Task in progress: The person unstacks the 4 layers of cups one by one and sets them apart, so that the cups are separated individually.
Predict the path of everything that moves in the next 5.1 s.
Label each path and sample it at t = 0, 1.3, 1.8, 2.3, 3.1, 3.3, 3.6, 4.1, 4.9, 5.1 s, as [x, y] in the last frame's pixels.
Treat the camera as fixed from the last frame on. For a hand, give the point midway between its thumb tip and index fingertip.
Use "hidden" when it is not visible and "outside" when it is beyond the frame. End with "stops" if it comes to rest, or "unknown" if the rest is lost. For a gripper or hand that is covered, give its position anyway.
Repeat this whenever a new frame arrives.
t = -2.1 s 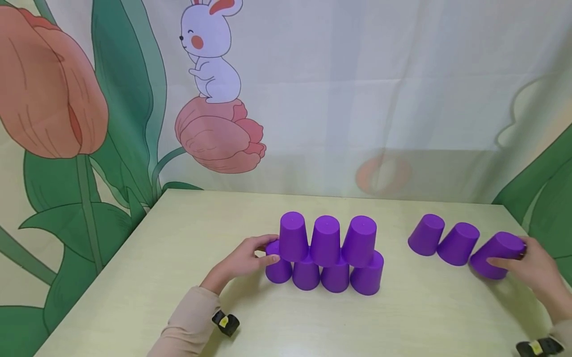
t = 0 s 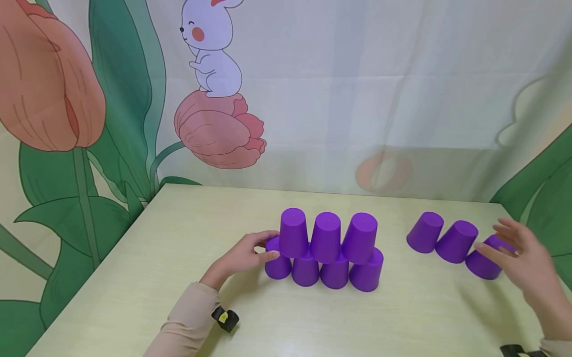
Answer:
purple plastic cup: [359, 238] [359, 238] [359, 238] [359, 238] [360, 239] [360, 238] [360, 239] [367, 240] [392, 241] [399, 242]
right hand: [471, 224] [417, 220] [390, 225] [369, 224] [353, 221] [352, 222] [353, 222] [359, 222] [383, 223] [389, 224]

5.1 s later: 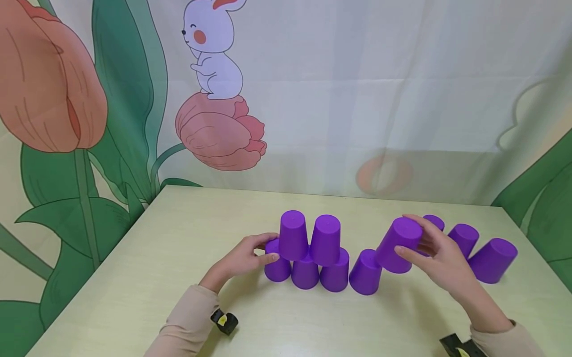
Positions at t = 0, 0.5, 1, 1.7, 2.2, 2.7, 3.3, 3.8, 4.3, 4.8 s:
purple plastic cup: [399, 245] [413, 248] [428, 251] [439, 256] stops
right hand: [390, 227] [403, 229] [418, 232] [426, 238] [428, 240] [427, 241] [433, 238] [432, 232] [420, 229] [402, 227]

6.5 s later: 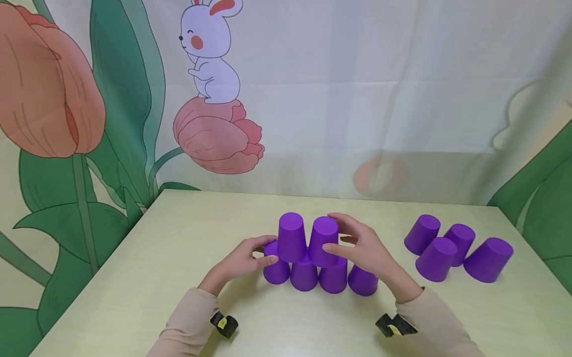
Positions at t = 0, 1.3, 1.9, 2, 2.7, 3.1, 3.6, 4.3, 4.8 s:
purple plastic cup: [324, 241] [333, 246] [352, 248] [356, 248] [387, 256] [405, 259] [430, 261] [470, 265] [484, 268]
right hand: [322, 226] [327, 232] [346, 234] [350, 233] [381, 239] [398, 242] [423, 247] [458, 248] [470, 250]

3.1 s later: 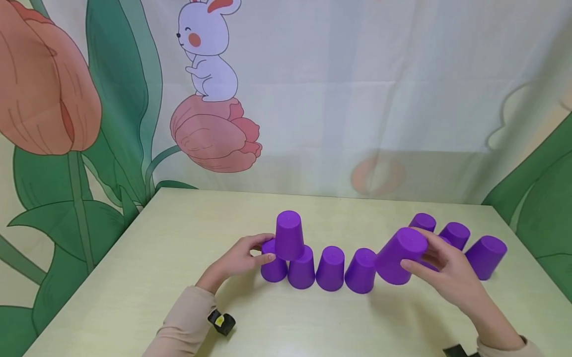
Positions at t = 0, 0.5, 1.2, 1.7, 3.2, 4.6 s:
purple plastic cup: [401, 256] [426, 258] [466, 260] [479, 264] [469, 271] [469, 271]
right hand: [395, 240] [418, 245] [453, 246] [464, 248] [461, 245] [394, 223]

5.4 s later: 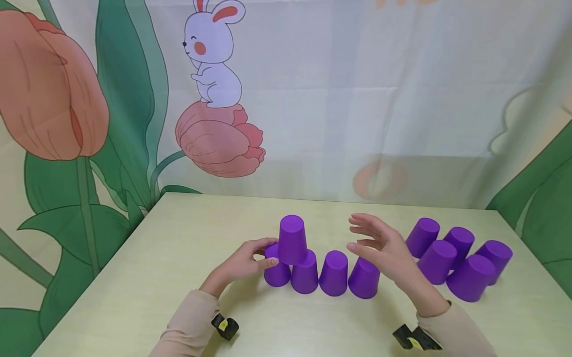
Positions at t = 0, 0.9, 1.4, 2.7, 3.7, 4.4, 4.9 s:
purple plastic cup: [292, 240] [292, 240] [292, 238] [309, 240] [360, 248] [402, 249] [423, 259]
right hand: [345, 225] [307, 224] [293, 227] [307, 229] [354, 237] [395, 238] [415, 247]

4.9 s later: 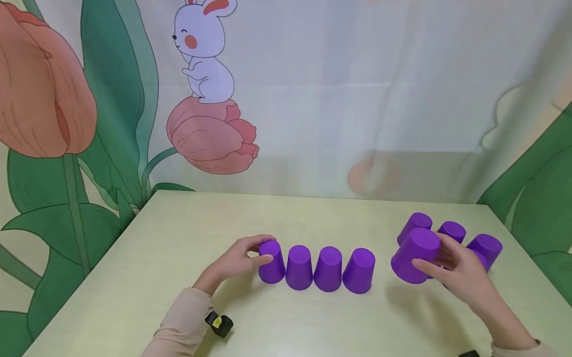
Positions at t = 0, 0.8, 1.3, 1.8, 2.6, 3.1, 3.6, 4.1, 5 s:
purple plastic cup: [416, 255] [441, 275] [442, 280] [441, 282] [447, 277] stops
purple plastic cup: [358, 271] [358, 271] [358, 271] [358, 271] [358, 271] [358, 271] [361, 269] [362, 263] [388, 237]
right hand: [408, 243] [429, 261] [430, 266] [433, 264] [409, 245] [372, 244] [354, 248] [357, 245] [383, 217]

